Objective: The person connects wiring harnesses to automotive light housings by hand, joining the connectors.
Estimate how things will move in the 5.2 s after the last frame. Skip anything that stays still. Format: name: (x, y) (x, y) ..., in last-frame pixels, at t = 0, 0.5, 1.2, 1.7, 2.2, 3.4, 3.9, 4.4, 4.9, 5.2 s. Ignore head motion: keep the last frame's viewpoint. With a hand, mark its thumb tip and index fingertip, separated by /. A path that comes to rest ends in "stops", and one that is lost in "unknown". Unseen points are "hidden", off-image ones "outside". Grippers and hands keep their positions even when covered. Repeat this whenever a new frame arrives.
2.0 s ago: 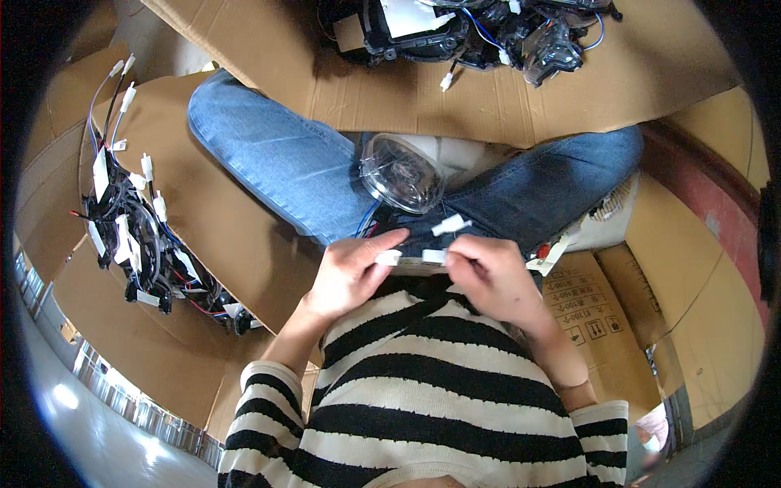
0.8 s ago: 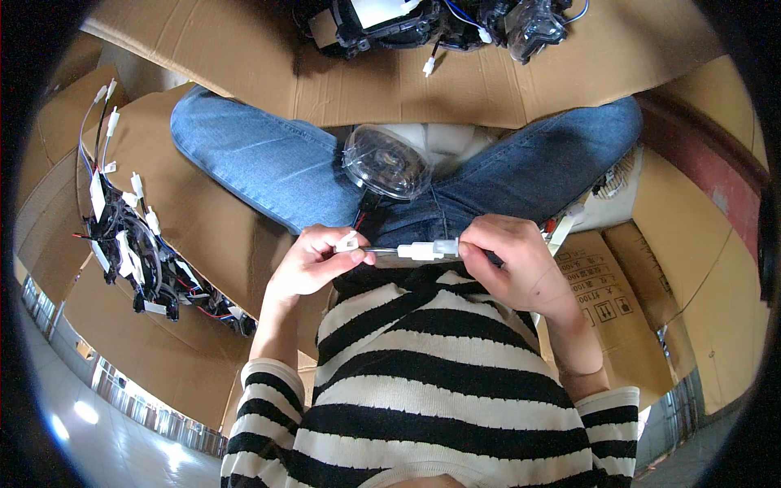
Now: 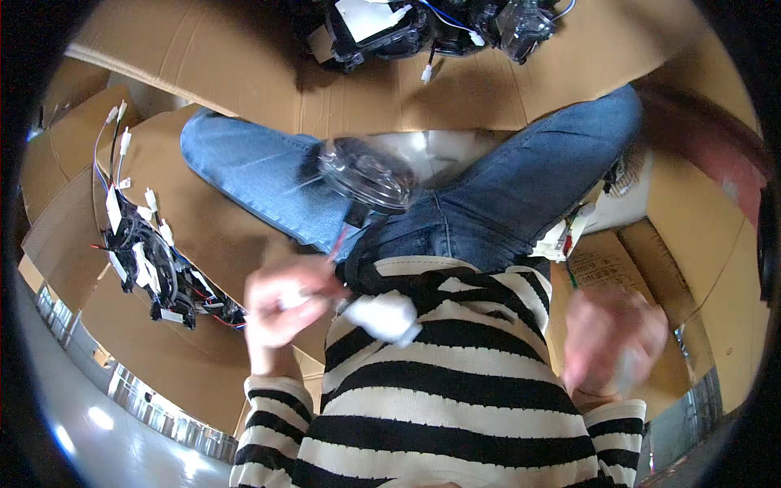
black headlight with clear lens and wires: (366, 174) (146, 355) hidden hidden (216, 324) stops
black headlight with clear lens and wires: (376, 28) (376, 28) (376, 28) (355, 41) (270, 48) (354, 140) (374, 161) (388, 198) (382, 214) (386, 212)
white test connector with lead: (626, 370) hidden hidden hidden (634, 244) (438, 286) (443, 298) (423, 296) (458, 299) (441, 308)
left hand: (315, 300)/(316, 292) (125, 416)/(128, 413) (291, 64)/(296, 68) (294, 55)/(297, 57) (253, 91)/(260, 93) (368, 227)/(374, 184) (377, 290)/(408, 246) (372, 300)/(393, 267) (348, 301)/(356, 295) (352, 305)/(359, 302)
right hand: (630, 359)/(597, 369) (698, 449)/(680, 457) unknown

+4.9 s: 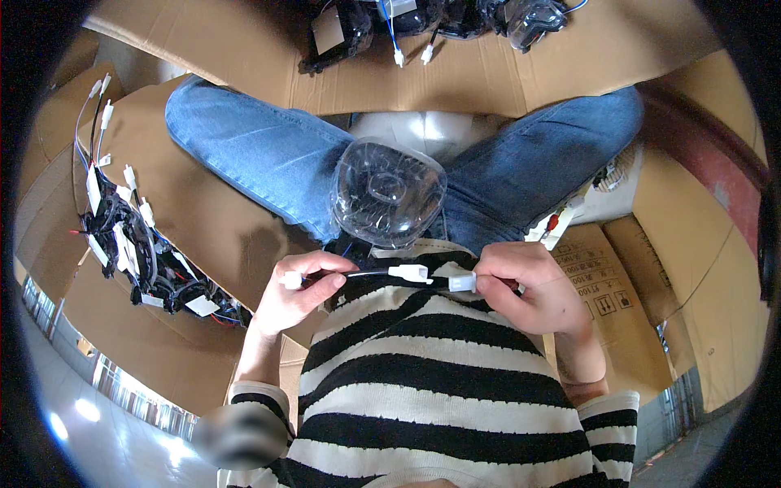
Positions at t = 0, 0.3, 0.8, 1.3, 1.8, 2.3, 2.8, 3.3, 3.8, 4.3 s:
black headlight with clear lens and wires: (387, 192) (390, 189) (390, 189) (394, 184) (250, 245) (236, 349) (244, 333) stops
white test connector with lead: (463, 283) (445, 292) (450, 288) (441, 287) (504, 249) (494, 236) (526, 197) (545, 211) (521, 238) (483, 241)
left hand: (343, 281)/(352, 275) (349, 285)/(356, 282) (349, 281)/(356, 279) (353, 280)/(362, 278) (200, 413)/(211, 389) (215, 405)/(210, 400) (442, 152)/(426, 155) (454, 148)/(439, 150) (463, 169)/(427, 174) (469, 171)/(432, 169)
right hand: (480, 285)/(485, 287) (465, 289)/(471, 294) (472, 289)/(483, 291) (468, 286)/(478, 288) (515, 251)/(522, 256) (506, 232)/(514, 239) (539, 199)/(540, 210) (556, 216)/(556, 221) (536, 242)/(532, 243) (496, 248)/(494, 250)

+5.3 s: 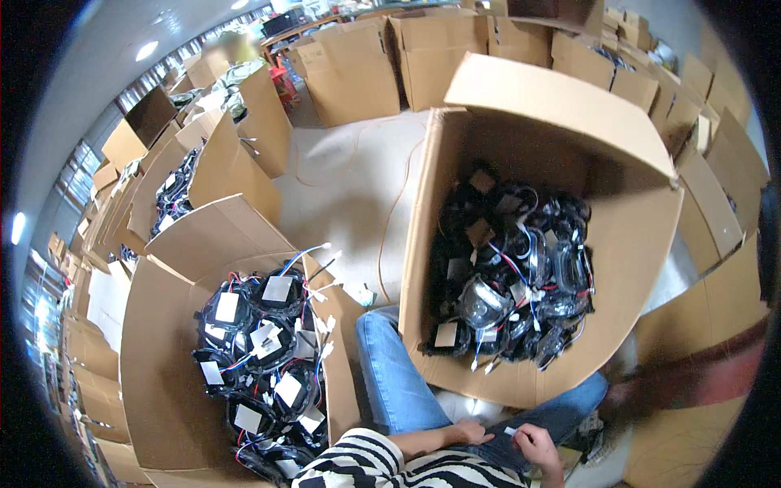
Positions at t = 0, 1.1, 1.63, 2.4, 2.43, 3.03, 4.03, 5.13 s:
black headlight with clear lens and wires: (450, 337) (450, 341) (458, 357) (490, 373) (490, 374) (502, 386) (471, 402) (473, 401)
white test connector with lead: (510, 431) (498, 441) (500, 433) (520, 457) (524, 457) (520, 439) (472, 452) (483, 449)
left hand: (495, 438)/(478, 436) (448, 321)/(444, 319) (459, 345)/(452, 343) (495, 392)/(502, 383) (495, 394)/(503, 383) (499, 428)/(517, 412) (444, 456)/(468, 438) (455, 440)/(468, 431)
right hand: (517, 435)/(515, 441) (504, 444)/(500, 448) (508, 437)/(505, 440) (526, 460)/(528, 461) (530, 460)/(531, 461) (528, 440)/(528, 445) (482, 452)/(477, 462) (491, 453)/(488, 453)

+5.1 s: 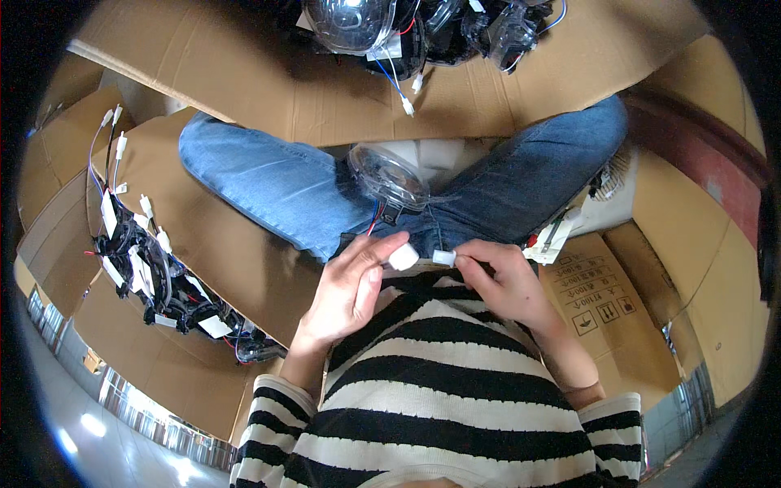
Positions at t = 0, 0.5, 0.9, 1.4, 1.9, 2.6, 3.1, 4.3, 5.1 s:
black headlight with clear lens and wires: (388, 178) (385, 179) (388, 179) (246, 222) (192, 368) hidden hidden hidden hidden
white test connector with lead: (444, 257) (438, 286) (428, 281) (497, 261) (473, 261) (488, 239) (488, 220) (445, 220) (491, 221)
left hand: (385, 269)/(402, 239) (378, 286)/(389, 269) (377, 288)/(389, 278) (193, 410)/(192, 377) (198, 390)/(195, 394) (336, 305)/(335, 284) (331, 320)/(333, 306) (350, 298)/(349, 301) unknown
right hand: (459, 265)/(455, 261) (457, 284)/(458, 281) (454, 283)/(464, 281) (511, 261)/(515, 263) (488, 260)/(491, 261) (501, 238)/(503, 240) (504, 218)/(506, 221) (461, 218)/(463, 215) (505, 224)/(504, 221)

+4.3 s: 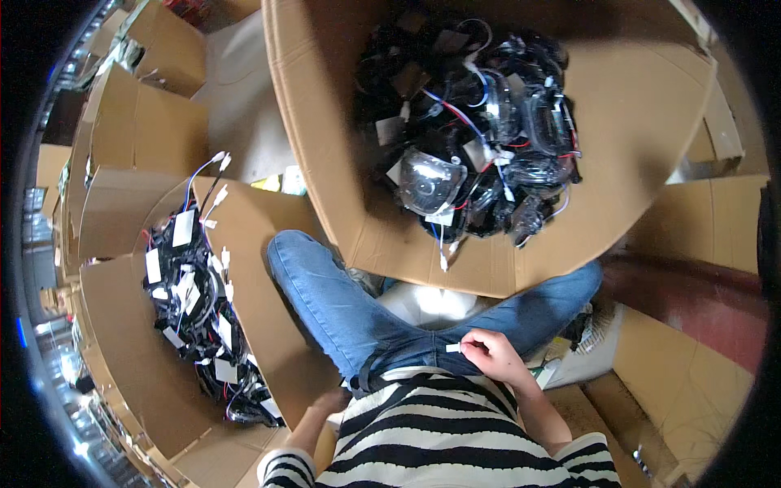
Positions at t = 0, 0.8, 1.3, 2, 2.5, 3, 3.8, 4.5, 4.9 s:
black headlight with clear lens and wires: hidden hidden hidden hidden (404, 272) (404, 272) (416, 263) (396, 309) (394, 312)
white test connector with lead: (453, 348) (484, 353) (505, 347) (490, 353) (460, 367) (451, 368) (450, 363) (413, 392) (378, 371)
large cardboard box of headlights: (476, 128) (476, 128) (474, 94) (492, 162) (470, 208) (451, 244) stops
right hand: (464, 348)/(466, 347) (492, 356)/(492, 355) (513, 355)/(509, 353) (499, 358)/(498, 359) (468, 371)/(469, 369) (463, 371)/(461, 371) (461, 366)/(460, 367) (428, 396)/(432, 391) (393, 375)/(398, 371)

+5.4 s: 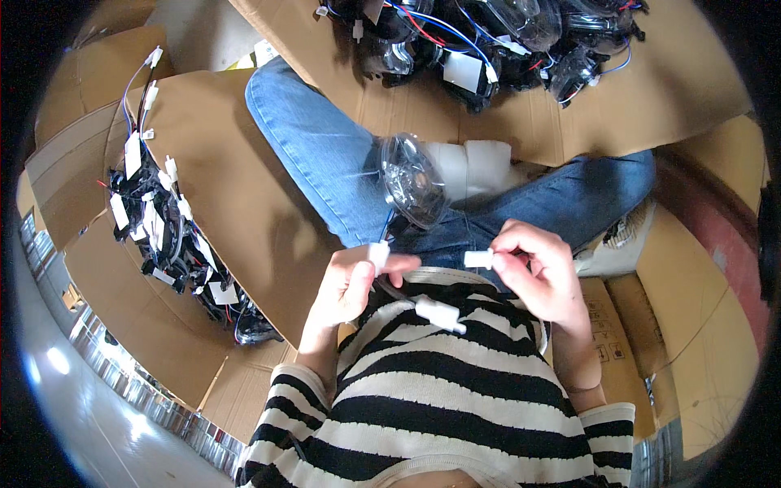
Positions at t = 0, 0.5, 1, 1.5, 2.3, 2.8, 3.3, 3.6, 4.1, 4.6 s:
black headlight with clear lens and wires: (412, 181) (419, 178) (426, 176) (421, 174) (419, 172) (426, 167) (186, 255) (161, 259) hidden hidden
black headlight with clear lens and wires: (400, 2) (400, 2) (400, 2) (400, 2) (400, 2) (400, 2) (400, 2) (400, 2) (405, 7) (489, 138)
white test connector with lead: (478, 260) (424, 280) (424, 267) (467, 308) (469, 280) (468, 287) (509, 267) (482, 274) (502, 270) (496, 262)
left hand: (377, 263)/(409, 262) (391, 288)/(395, 300) (401, 277)/(407, 289) (372, 283)/(387, 279) (394, 279)/(393, 290) (401, 272)/(401, 285) (87, 377)/(99, 364) (151, 262)/(130, 232) (379, 21)/(384, 18) (442, 89)/(472, 96)
right hand: (492, 259)/(494, 261) (443, 280)/(447, 274) (447, 271)/(457, 265) (488, 301)/(494, 301) (487, 293)/(499, 287) (486, 295)/(498, 290) (520, 271)/(525, 272) (505, 279)/(508, 278) (519, 276)/(514, 276) (512, 270)/(513, 270)

